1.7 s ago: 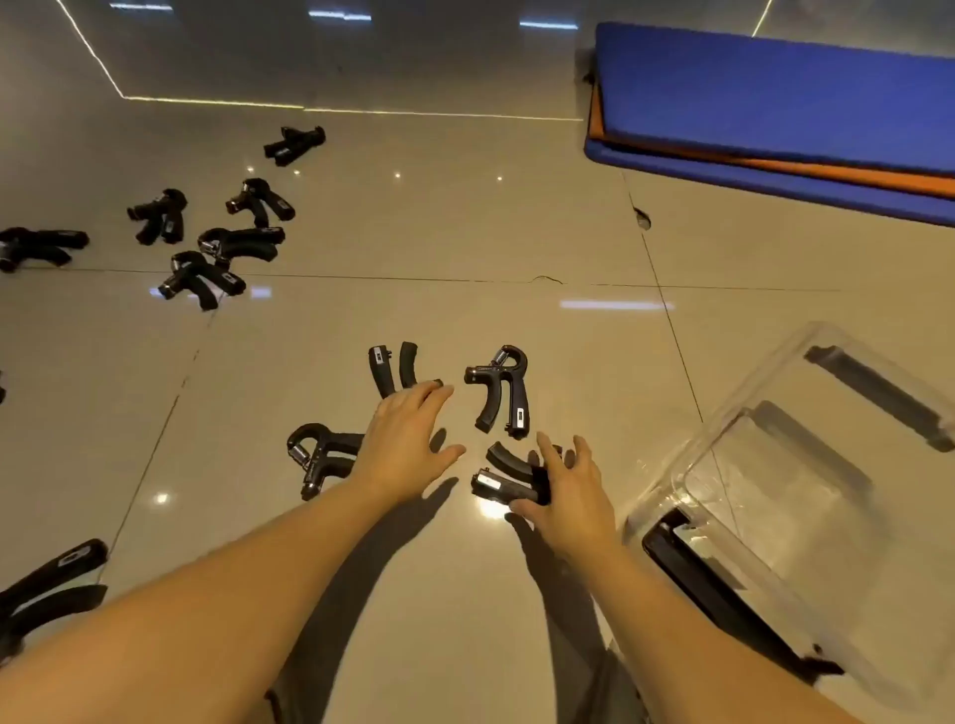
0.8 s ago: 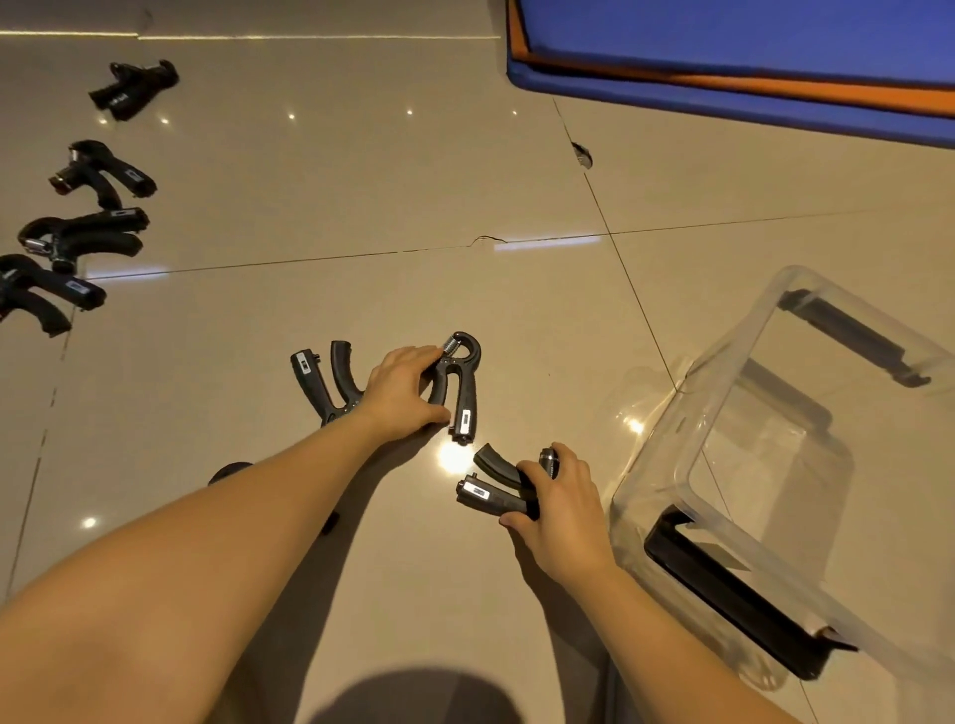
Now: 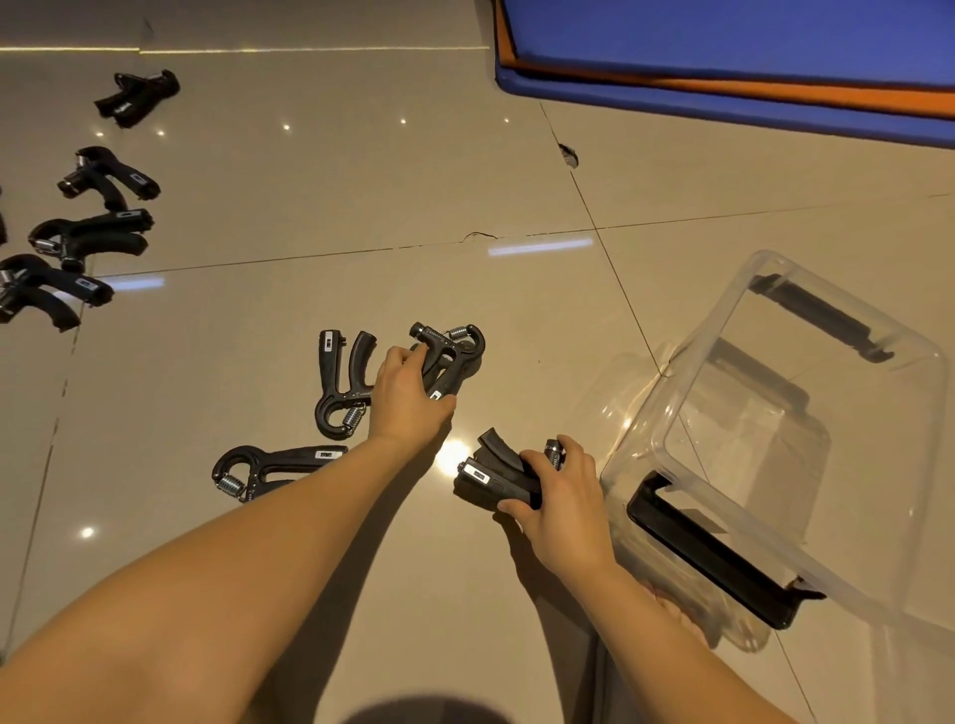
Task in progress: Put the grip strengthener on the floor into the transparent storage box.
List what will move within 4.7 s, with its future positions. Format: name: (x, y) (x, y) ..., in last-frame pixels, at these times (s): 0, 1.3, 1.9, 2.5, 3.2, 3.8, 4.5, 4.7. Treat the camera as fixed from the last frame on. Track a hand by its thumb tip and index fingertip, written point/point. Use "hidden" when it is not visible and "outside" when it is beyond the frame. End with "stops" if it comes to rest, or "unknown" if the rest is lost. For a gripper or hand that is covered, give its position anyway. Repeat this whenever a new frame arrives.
black grip strengthener: (510, 475) (773, 439) (643, 428) (600, 440) (622, 456) stops
black grip strengthener: (448, 363) (681, 340) (604, 337) (564, 332) (624, 289) (735, 291) (671, 289) (683, 292)
left hand: (453, 396)/(432, 355) (667, 396)/(634, 319) (605, 391)/(556, 326) (568, 386)/(516, 320) (619, 351)/(559, 277) (639, 226)/(615, 212) (596, 243)/(588, 244) (587, 265)/(574, 249)
right hand: (501, 497)/(520, 450) (733, 463)/(761, 420) (620, 460)/(628, 410) (594, 469)/(595, 423) (661, 280)/(649, 296) (700, 225)/(677, 224) (650, 321)/(633, 255) (670, 322)/(660, 268)

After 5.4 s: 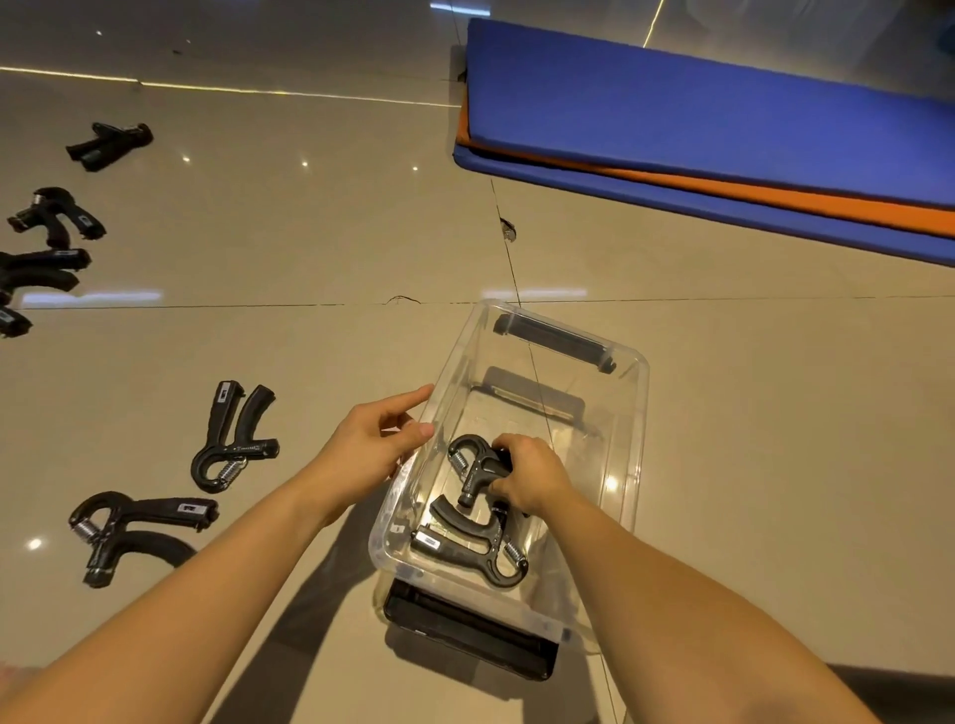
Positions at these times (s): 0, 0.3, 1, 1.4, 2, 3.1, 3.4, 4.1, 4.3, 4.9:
black grip strengthener: (483, 472) (487, 480) (500, 489) stops
black grip strengthener: (233, 437) (233, 437) (233, 437) (233, 437) (205, 439) (229, 448) (216, 355) (611, 366) (571, 384) (518, 399)
black grip strengthener: (134, 534) (134, 534) (134, 534) (134, 534) (150, 522) (158, 535) (172, 457) (391, 299) (397, 303) (428, 328)
left hand: (432, 424)/(433, 381) (431, 422)/(433, 382) (426, 453)/(426, 398) (232, 473)/(221, 424) (183, 563)/(150, 486) (185, 536)/(160, 489) (200, 471)/(171, 405) (435, 330)/(417, 223) (433, 327)/(437, 236) (451, 350)/(473, 283)
right hand: (489, 492)/(492, 454) (497, 493)/(499, 456) (480, 445)/(499, 385) (324, 402)/(338, 346) (238, 459)/(189, 430) (233, 462)/(252, 428) (227, 359)/(255, 326) (527, 338)/(549, 326) (508, 377)/(527, 357) (491, 420)/(509, 396)

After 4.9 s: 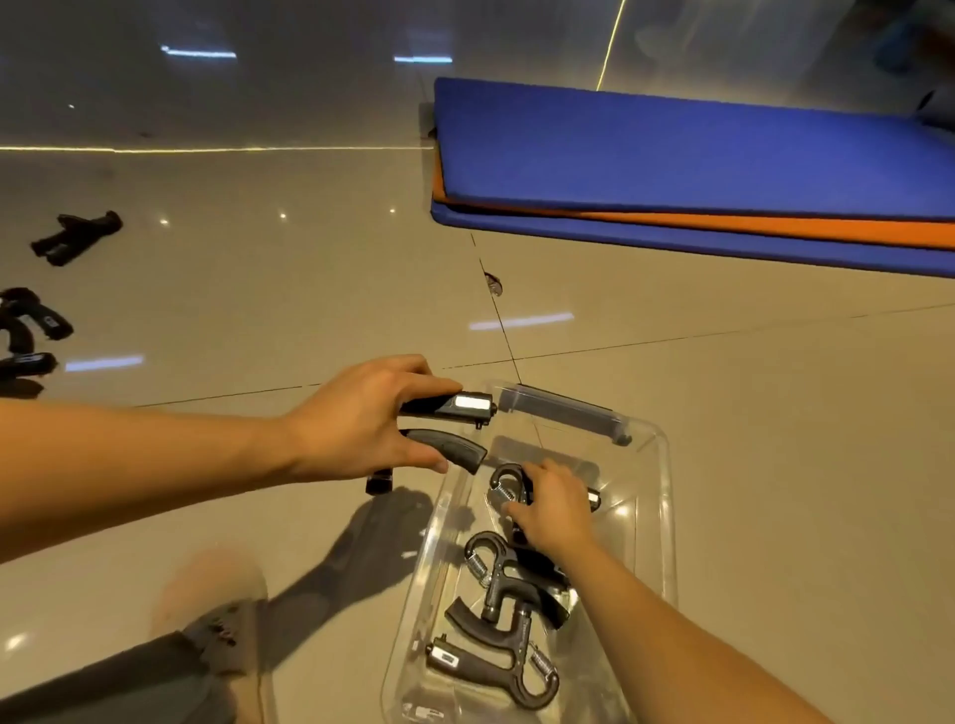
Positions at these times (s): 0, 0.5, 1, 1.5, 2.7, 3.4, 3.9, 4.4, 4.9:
black grip strengthener: (530, 496) (514, 492) (512, 534) (512, 534) (512, 534) hidden hidden hidden hidden
black grip strengthener: (425, 433) (421, 431) (445, 425) (516, 439) (528, 486) (518, 495) (523, 516) hidden hidden
left hand: (453, 458)/(469, 377) (445, 453)/(459, 383) (468, 452)/(487, 384) (514, 434)/(529, 399) (457, 507)/(480, 391) (455, 522)/(487, 396) (410, 484)/(435, 385) outside unknown
right hand: (499, 500)/(514, 469) (513, 498)/(522, 470) (524, 391)/(514, 392) (584, 417)/(578, 404) (533, 503)/(536, 454) (532, 508)/(527, 468) (543, 448)/(541, 417) outside/(17, 454) outside

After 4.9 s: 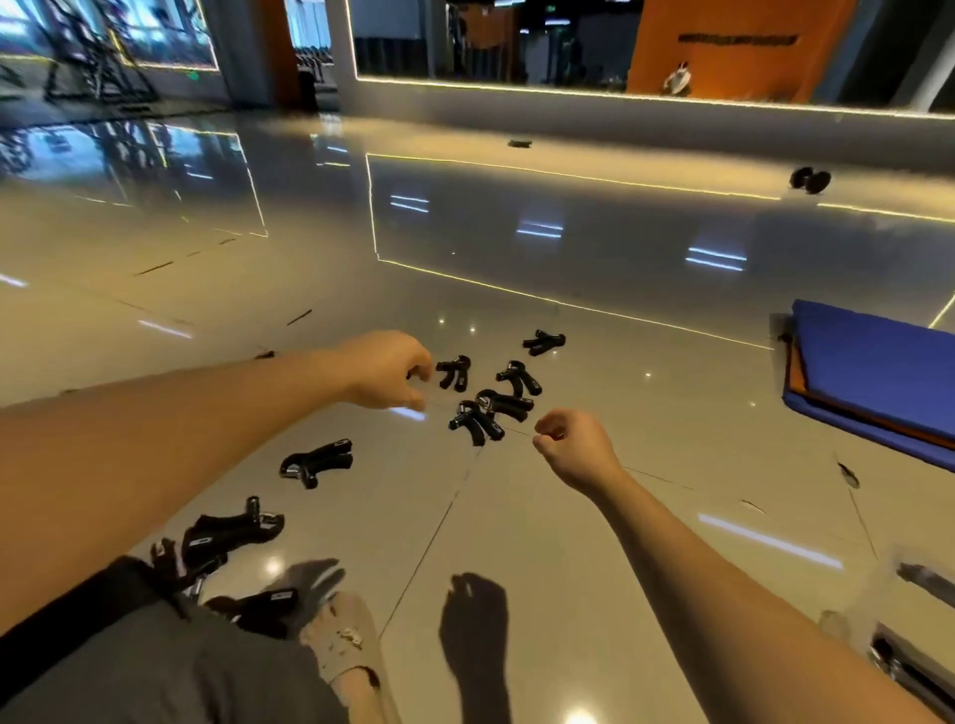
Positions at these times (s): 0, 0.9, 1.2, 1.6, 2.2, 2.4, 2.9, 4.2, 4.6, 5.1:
black grip strengthener: (476, 421) (461, 410) (460, 415) (453, 431) (493, 376) (551, 357) (881, 506) outside (952, 704) (892, 707)
black grip strengthener: (316, 463) (323, 451) (324, 457) (367, 459) (405, 368) (441, 351) (714, 449) outside outside (929, 570)
left hand: (426, 405)/(424, 383) (343, 463)/(320, 437) (351, 466)/(334, 441) (388, 456)/(377, 442) (433, 361)/(422, 341) (477, 337)/(468, 312) (789, 455)/(734, 341) outside outside outside/(939, 539)
right hand: (536, 435)/(534, 430) (457, 427)/(473, 408) (455, 432)/(470, 417) (457, 448)/(468, 433) (495, 398)/(506, 370) (549, 382)/(562, 347) (849, 525)/(861, 452) outside outside/(943, 678) outside/(890, 689)

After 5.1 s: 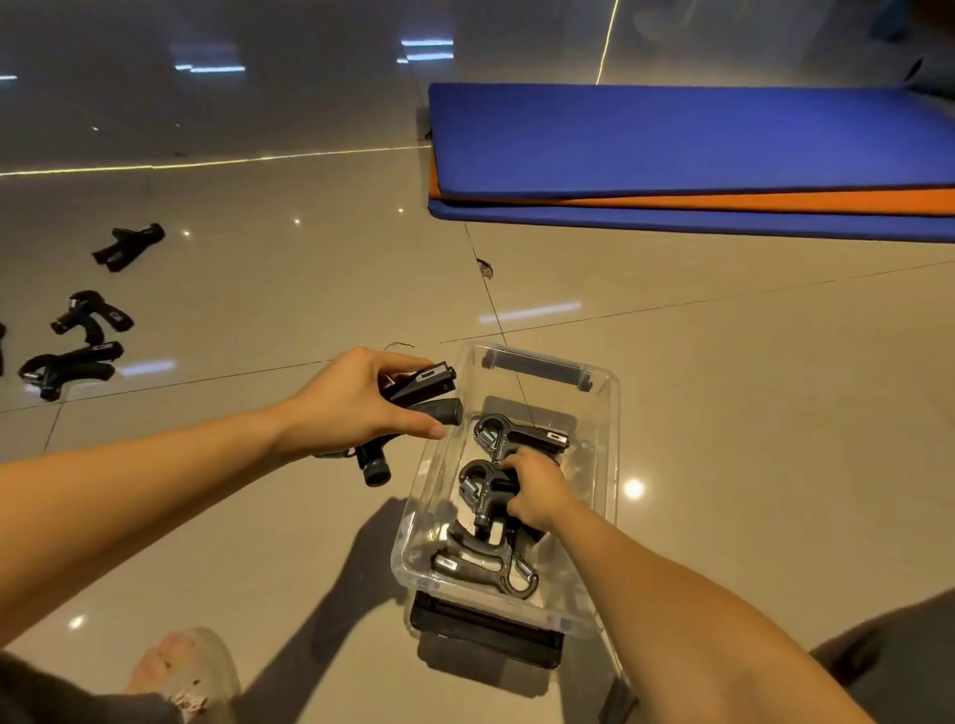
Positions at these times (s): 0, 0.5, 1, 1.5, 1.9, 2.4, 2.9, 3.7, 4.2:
black grip strengthener: (400, 418) (382, 418) (369, 431) (391, 386) (397, 369) (401, 279) (383, 277) (434, 302) (440, 381)
left hand: (444, 423)/(440, 359) (423, 423)/(423, 355) (412, 439)/(417, 371) (438, 407)/(444, 326) (399, 367)/(387, 263) (356, 300)/(356, 290) (321, 221)/(333, 210) (408, 361)/(408, 266) (418, 417)/(448, 333)
right hand: (512, 504)/(500, 472) (516, 506)/(505, 470) (502, 496)/(510, 459) (446, 320)/(450, 331) (458, 322)/(459, 321) (485, 283)/(482, 279) (427, 261)/(429, 246) (498, 289)/(499, 287) (439, 420)/(463, 313)

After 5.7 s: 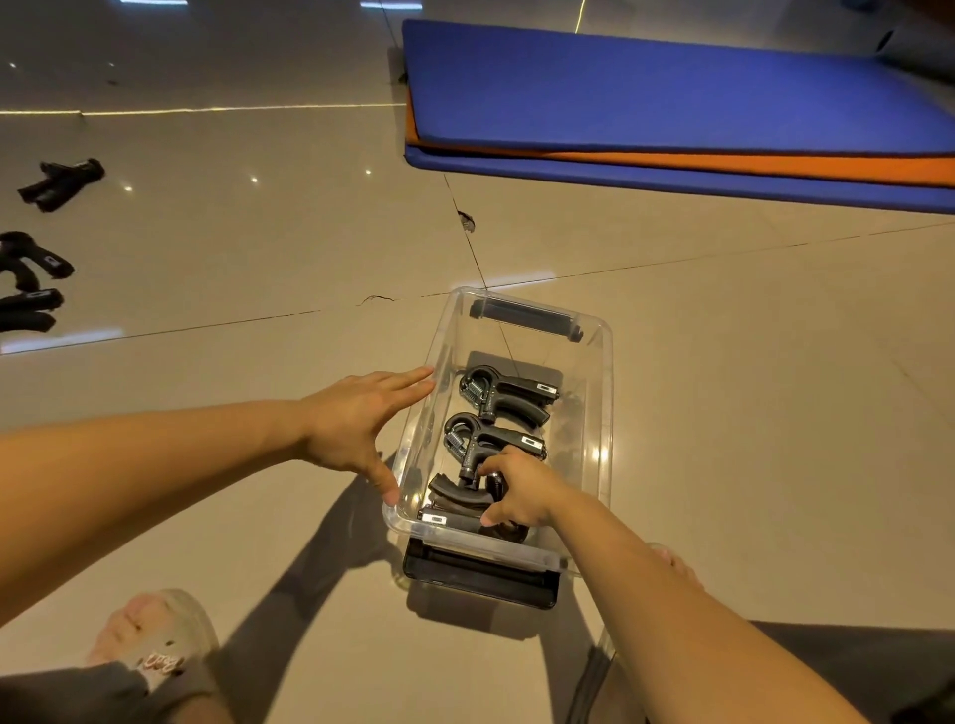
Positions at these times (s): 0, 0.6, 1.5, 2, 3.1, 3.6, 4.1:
black grip strengthener: (27, 258) (27, 258) (27, 258) (27, 258) (13, 258) (42, 260) (58, 207)
black grip strengthener: (24, 311) (24, 311) (24, 311) (24, 311) (15, 321) (16, 322) outside
left hand: (406, 498)/(440, 372) (404, 499)/(437, 372) outside outside outside (23, 317)/(4, 296) outside
right hand: (481, 519)/(480, 468) (483, 516)/(492, 466) (17, 349)/(70, 317) outside outside/(27, 244) (39, 269)/(59, 253) (61, 221)/(75, 214)

